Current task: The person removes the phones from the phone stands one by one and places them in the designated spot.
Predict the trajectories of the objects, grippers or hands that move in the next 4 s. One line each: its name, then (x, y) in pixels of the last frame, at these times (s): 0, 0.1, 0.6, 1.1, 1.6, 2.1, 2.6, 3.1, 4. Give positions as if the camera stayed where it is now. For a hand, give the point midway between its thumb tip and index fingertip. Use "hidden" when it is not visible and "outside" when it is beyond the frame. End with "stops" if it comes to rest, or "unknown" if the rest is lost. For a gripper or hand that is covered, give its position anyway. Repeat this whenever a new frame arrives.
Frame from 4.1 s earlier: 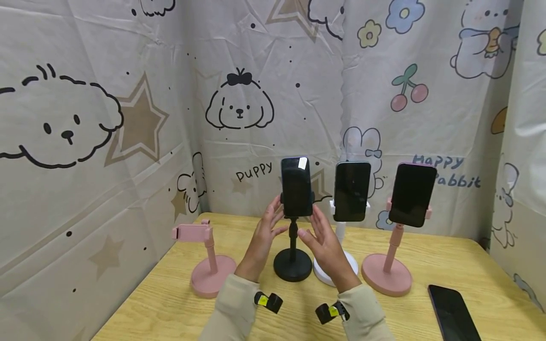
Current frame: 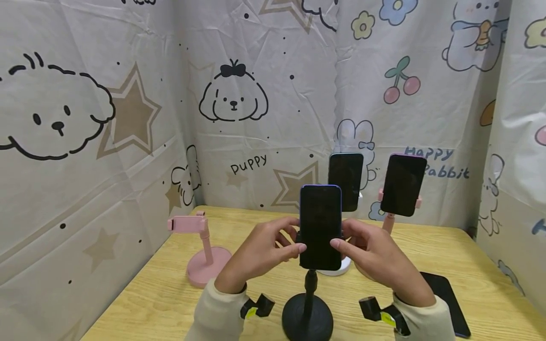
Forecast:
right hand: (323, 234) (323, 234) (329, 222) (323, 217) stops

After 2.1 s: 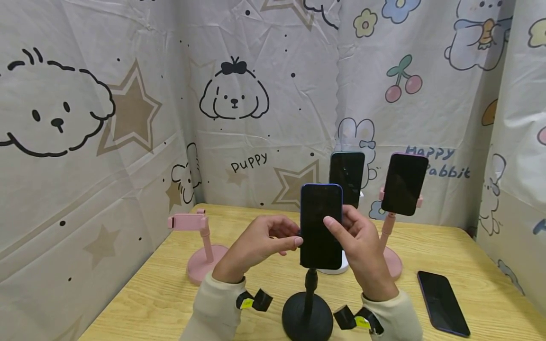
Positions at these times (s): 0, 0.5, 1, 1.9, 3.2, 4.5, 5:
right hand: (320, 211) (320, 211) (321, 211) (323, 213) (327, 213) (332, 209) (334, 210)

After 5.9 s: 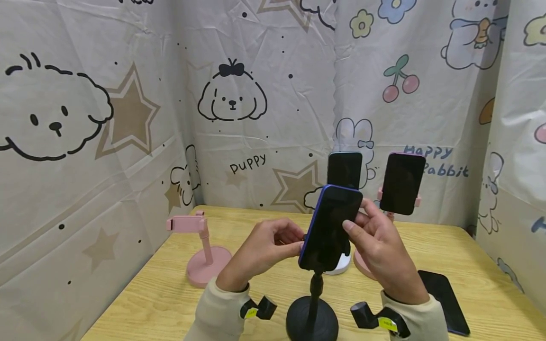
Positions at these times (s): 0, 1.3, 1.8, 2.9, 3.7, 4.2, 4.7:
blue-edged smartphone: (330, 228) (333, 235) (364, 230) (396, 230) (401, 253) (403, 281) (403, 298)
right hand: (335, 208) (336, 213) (368, 213) (397, 210) (397, 230) (397, 253) (397, 266)

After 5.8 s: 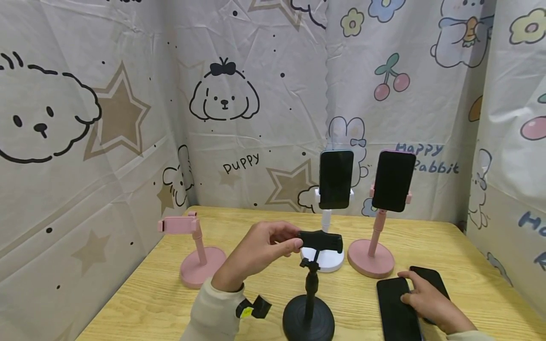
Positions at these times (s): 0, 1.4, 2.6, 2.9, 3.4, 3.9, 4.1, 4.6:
blue-edged smartphone: (398, 309) (397, 313) (413, 308) (419, 306) (421, 305) (422, 287) stops
dark smartphone: (433, 285) (433, 285) (445, 299) (452, 299) stops
left hand: (296, 237) (296, 237) (295, 237) (295, 238) (295, 238) (300, 255) (304, 259) (308, 264)
right hand: (390, 281) (378, 301) (393, 297) (399, 295) (399, 291) (358, 272) (339, 272) (314, 269)

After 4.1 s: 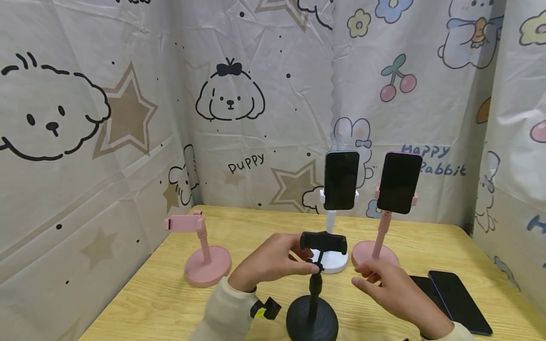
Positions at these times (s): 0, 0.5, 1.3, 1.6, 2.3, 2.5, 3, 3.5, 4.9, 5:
black phone stand: (315, 298) (314, 299) (311, 297) (301, 291) (267, 267) (259, 264) (249, 261) (244, 260) (242, 255) (242, 255)
left hand: (309, 259) (312, 264) (309, 263) (299, 254) (264, 230) (255, 228) (244, 225) (237, 223) (236, 190) (242, 189)
right hand: (344, 273) (319, 269) (318, 262) (322, 260) (326, 257) (327, 256) (327, 255) (329, 255) (333, 244) (335, 238)

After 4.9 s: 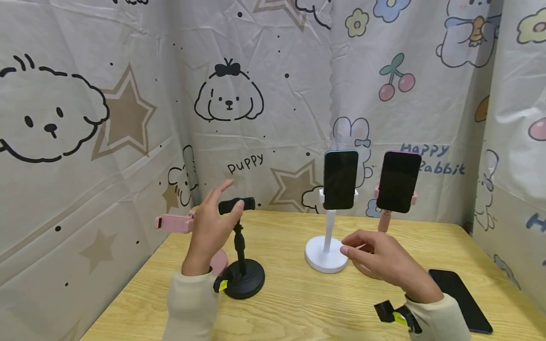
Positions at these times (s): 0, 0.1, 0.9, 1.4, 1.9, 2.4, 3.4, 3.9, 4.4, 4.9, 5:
white phone stand: (328, 240) (328, 240) (328, 240) (328, 240) (332, 239) (330, 237) (327, 241) (322, 247) (319, 253) (315, 261) (315, 262)
teal-edged smartphone: (340, 180) (340, 180) (340, 180) (340, 180) (340, 182) (340, 181) (335, 184) (330, 189) (327, 194) (323, 201) (322, 202)
left hand: (235, 190) (241, 190) (297, 190) (307, 188) (310, 196) (311, 197) (307, 194) (305, 200) (303, 206) (299, 212) (299, 214)
right hand: (332, 244) (334, 238) (349, 203) (345, 198) (341, 200) (340, 200) (339, 202) (338, 204) (335, 208) (331, 215) (330, 217)

